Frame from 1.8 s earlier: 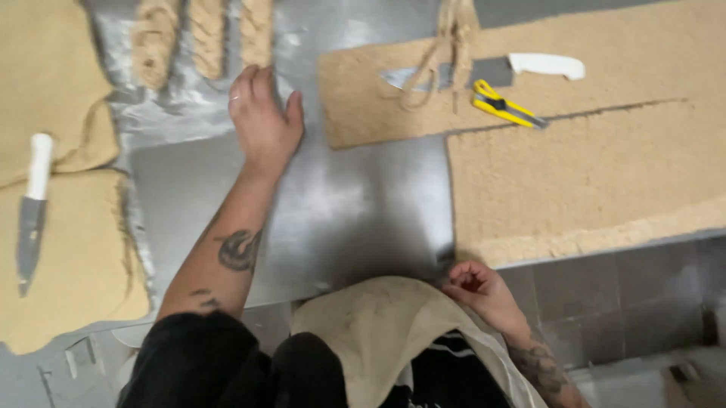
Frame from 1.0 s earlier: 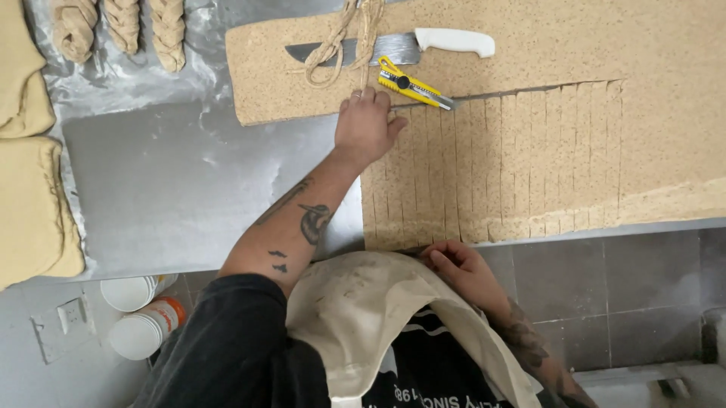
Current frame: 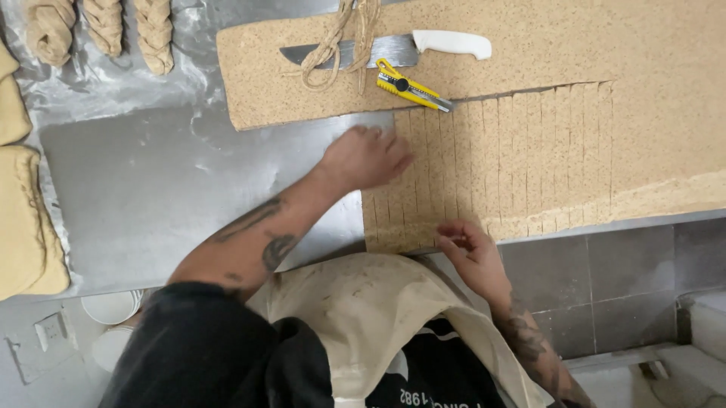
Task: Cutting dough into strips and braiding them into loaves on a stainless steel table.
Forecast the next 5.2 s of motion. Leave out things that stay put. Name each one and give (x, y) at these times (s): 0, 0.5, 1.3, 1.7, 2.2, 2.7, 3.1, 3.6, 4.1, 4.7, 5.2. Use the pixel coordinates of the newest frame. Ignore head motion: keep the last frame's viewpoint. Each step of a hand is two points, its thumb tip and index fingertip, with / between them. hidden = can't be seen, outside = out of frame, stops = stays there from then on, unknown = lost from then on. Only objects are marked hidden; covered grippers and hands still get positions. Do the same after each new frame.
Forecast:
three brown dough strips for a braid: (383, 193) (256, 231) (180, 181) (203, 191) (202, 194) (199, 191) (196, 196) (192, 202) (207, 196) (214, 201) (205, 204)
left hand: (405, 158)/(390, 149) (225, 195)/(192, 202) (151, 218)/(173, 219) (105, 251)/(84, 236) (169, 254)/(176, 245) (186, 232)/(174, 216) (135, 176)/(107, 159) (132, 171)/(123, 156) (151, 158)/(153, 150) (158, 161)/(158, 158) (132, 178)/(132, 168)
right hand: (439, 241)/(438, 223) (269, 266)/(264, 251) (156, 212)/(171, 205) (204, 219)/(213, 217) (207, 211)/(216, 214) (246, 207)/(277, 192) (146, 171)/(149, 137) (137, 175)/(131, 150) (189, 243)/(210, 219) (200, 188)/(213, 167) (176, 180)/(158, 162)

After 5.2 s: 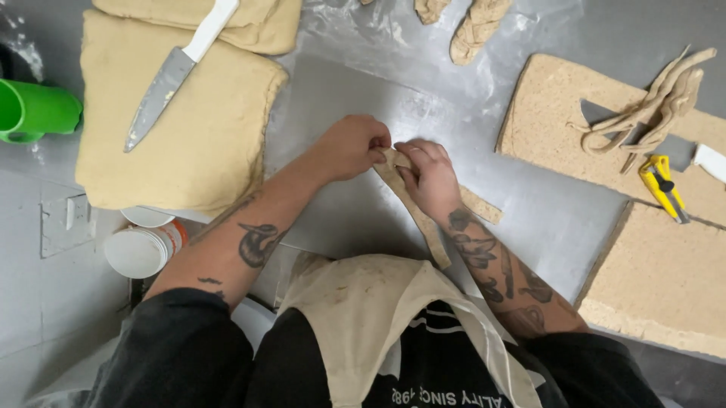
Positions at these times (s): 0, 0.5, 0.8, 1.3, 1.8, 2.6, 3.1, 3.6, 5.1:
three brown dough strips for a braid: (411, 202) (411, 197) (408, 196) (414, 199) (418, 201) (417, 190) (411, 193) (377, 173) (402, 185)
left hand: (384, 160)/(385, 148) (385, 153)/(387, 145) (389, 147)/(396, 140) (394, 142)/(395, 140) (394, 153)/(398, 141) (400, 142)/(400, 118) (440, 121)/(396, 154) (360, 161)/(348, 139) (384, 175)/(380, 162)
right hand: (400, 169)/(397, 147) (410, 173)/(411, 151) (410, 175)/(408, 155) (421, 256)/(440, 226) (469, 217)/(487, 194) (489, 197)/(490, 178) (431, 212)/(437, 195) (418, 257)/(448, 230) (465, 218)/(482, 197)

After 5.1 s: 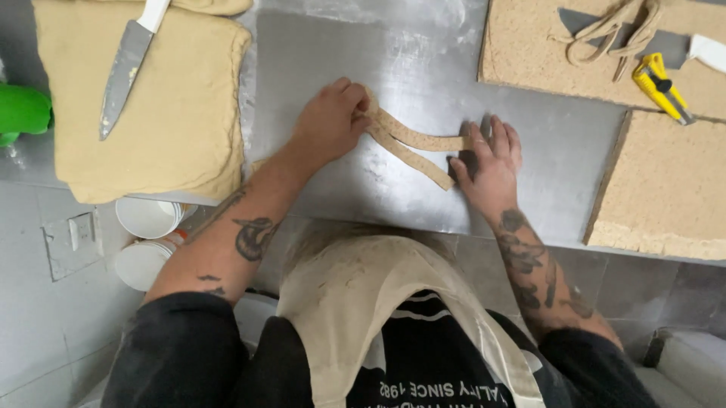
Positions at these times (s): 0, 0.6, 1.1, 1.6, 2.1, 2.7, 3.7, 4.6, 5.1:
three brown dough strips for a braid: (388, 134) (361, 139) (355, 133) (360, 130) (365, 128) (361, 137) (363, 133) (361, 138) (361, 140)
left hand: (367, 126)/(361, 111) (374, 146)/(365, 107) (286, 167)/(283, 149) (309, 174)/(314, 161) (375, 157)/(365, 144) (355, 166)/(349, 141) (366, 179)/(356, 172) (322, 192)/(317, 178) (357, 204)/(355, 197)
right hand: (458, 159)/(472, 133) (318, 228)/(304, 218) (418, 168)/(438, 139) (402, 172)/(405, 175) (434, 170)/(445, 150) (331, 221)/(332, 204) (407, 197)/(417, 192) (339, 205)/(344, 190) (377, 202)/(374, 196)

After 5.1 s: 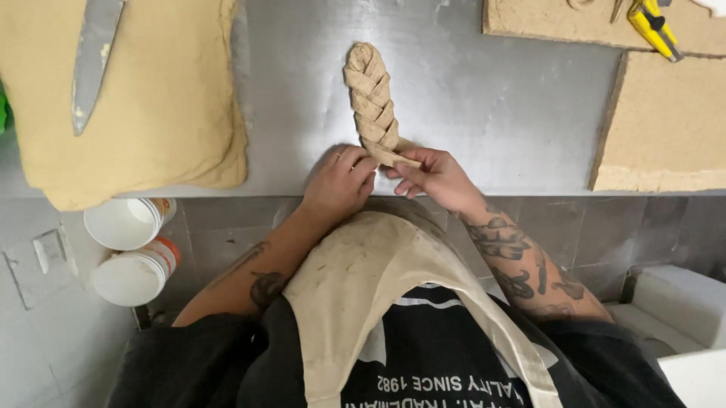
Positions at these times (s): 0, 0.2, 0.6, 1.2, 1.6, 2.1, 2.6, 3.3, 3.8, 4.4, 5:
three brown dough strips for a braid: (372, 104) (374, 106) (366, 99) (371, 106) (374, 111) (375, 109) (372, 111) (374, 111) (371, 112) (363, 107) (373, 122)
left hand: (372, 174)/(371, 167) (363, 179)/(361, 174) (391, 156)/(366, 159) (401, 172)/(365, 152) (361, 181)/(350, 170) (375, 199)/(378, 190) (391, 179)/(368, 173) (370, 182)/(359, 170) (388, 191)/(387, 184) (383, 181)/(362, 177) (379, 71)/(363, 43)
right hand: (398, 168)/(391, 163) (425, 177)/(416, 179) (399, 169)/(406, 171) (427, 164)/(433, 155) (369, 193)/(374, 186) (384, 184)/(380, 172) (405, 182)/(409, 184) (391, 189)/(395, 183) (399, 187)/(393, 179) (412, 185)/(396, 175) (424, 164)/(431, 135)

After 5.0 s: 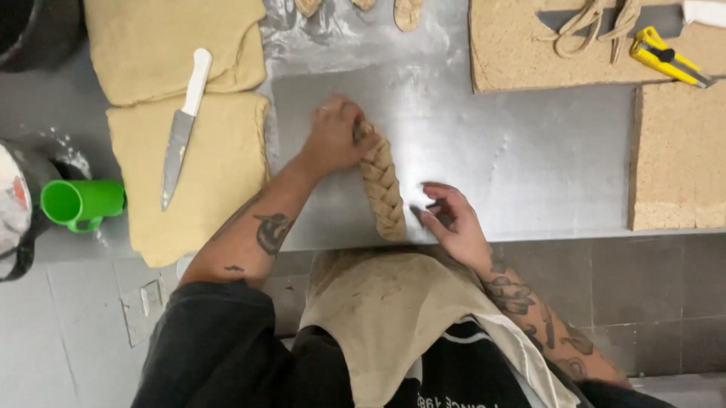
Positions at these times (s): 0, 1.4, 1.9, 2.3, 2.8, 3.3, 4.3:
three brown dough strips for a braid: (382, 181) (307, 112) stops
set of three brown dough strips: (656, 156) (654, 160) (655, 164) (698, 188) (443, 153) (417, 143) (444, 150)
left hand: (376, 142)/(361, 122) (673, 111)/(628, 101) (688, 115)/(652, 97) outside/(718, 161) (417, 116)/(383, 120) (388, 215)/(377, 206) (433, 118)/(409, 98)
right hand: (421, 217)/(426, 191) (617, 259)/(602, 253) (714, 233)/(695, 222) (701, 217)/(714, 167) (465, 197)/(450, 194) (474, 187)/(474, 197) (522, 163)/(529, 149)

